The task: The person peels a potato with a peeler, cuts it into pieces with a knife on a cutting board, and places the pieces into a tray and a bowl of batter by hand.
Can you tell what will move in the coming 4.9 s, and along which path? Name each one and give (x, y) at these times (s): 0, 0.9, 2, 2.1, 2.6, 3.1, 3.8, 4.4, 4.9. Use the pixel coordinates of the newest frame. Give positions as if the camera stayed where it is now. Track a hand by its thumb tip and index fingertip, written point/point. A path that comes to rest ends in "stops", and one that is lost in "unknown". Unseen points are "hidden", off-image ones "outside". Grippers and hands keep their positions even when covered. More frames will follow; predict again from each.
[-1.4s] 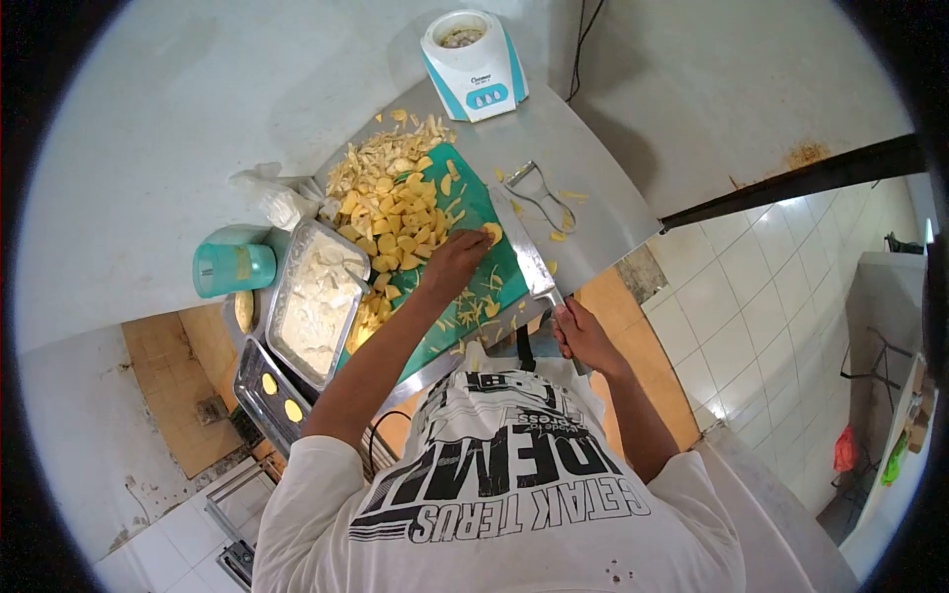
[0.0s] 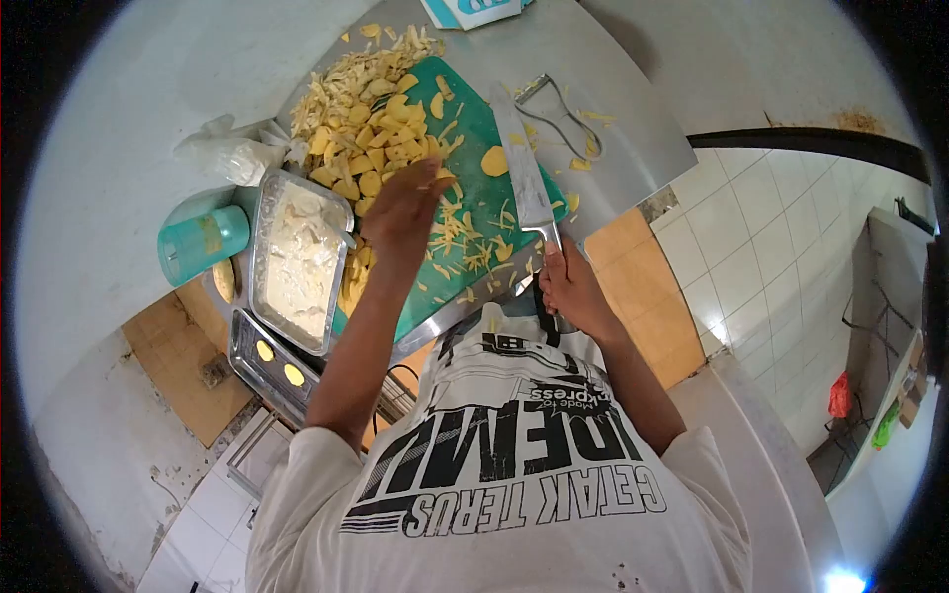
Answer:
large kitchen knife: (529, 185) (516, 186) (496, 188) (495, 188) (486, 175) (416, 114) (407, 106) (431, 106) (431, 106)
thick round potato slice: (494, 162) (494, 162) (494, 162) (494, 162) (494, 162) (494, 162) (494, 162) (451, 269) (464, 365)
small potato scrap: (443, 175) (282, 269) (251, 349) (248, 360) (247, 378) hidden hidden hidden hidden
left hand: (437, 178)/(435, 169) (274, 285)/(284, 274) (257, 366)/(237, 349) (256, 376)/(234, 359) (241, 382)/(241, 364) (271, 393)/(297, 397) (377, 396)/(396, 400) (399, 396)/(412, 393) (468, 393)/(455, 356)
right hand: (546, 248)/(545, 263) (539, 252)/(544, 264) (522, 256)/(528, 263) (523, 256)/(528, 265) (529, 245)/(536, 223) (472, 161)/(467, 135) (491, 156)/(473, 131) (458, 298)/(446, 266) (482, 387)/(459, 382)

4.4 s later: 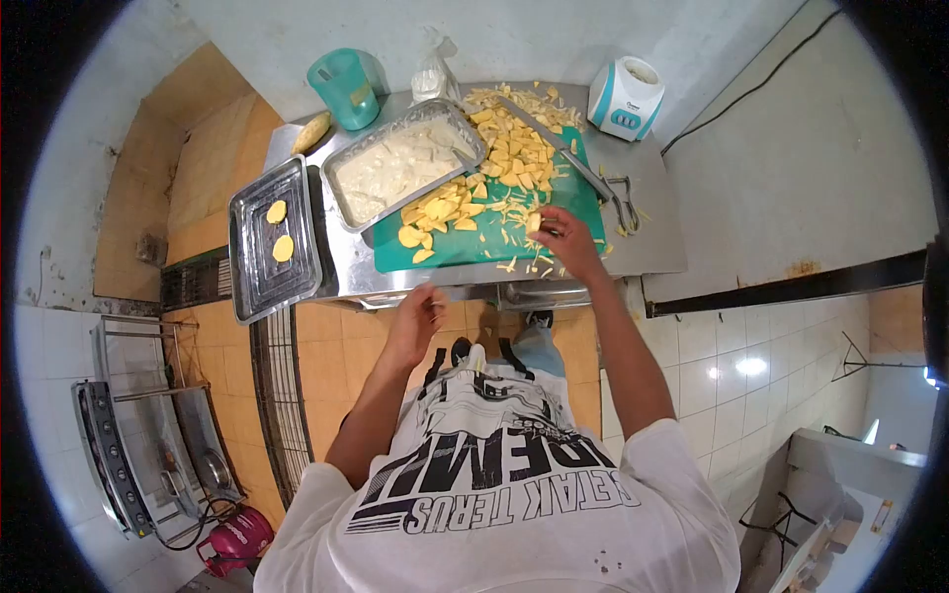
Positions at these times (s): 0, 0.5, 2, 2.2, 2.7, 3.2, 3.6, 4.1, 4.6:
thick round potato slice: (534, 222) (523, 269) (558, 203) stops
left hand: (425, 285)/(435, 291) (521, 283)/(524, 255) (540, 215)/(540, 200) (496, 288)/(495, 276) (449, 374)/(451, 371) (435, 408)/(436, 409) (448, 433)/(449, 429) (443, 408)/(444, 404) (412, 359)/(414, 357)
right hand: (533, 236)/(534, 217) (528, 291)/(535, 256) (590, 349)/(591, 356) (580, 362)/(581, 367) (574, 390)/(575, 392) (568, 413)/(568, 414) (577, 412)/(578, 412) (586, 424)/(584, 425) (549, 374)/(549, 375)

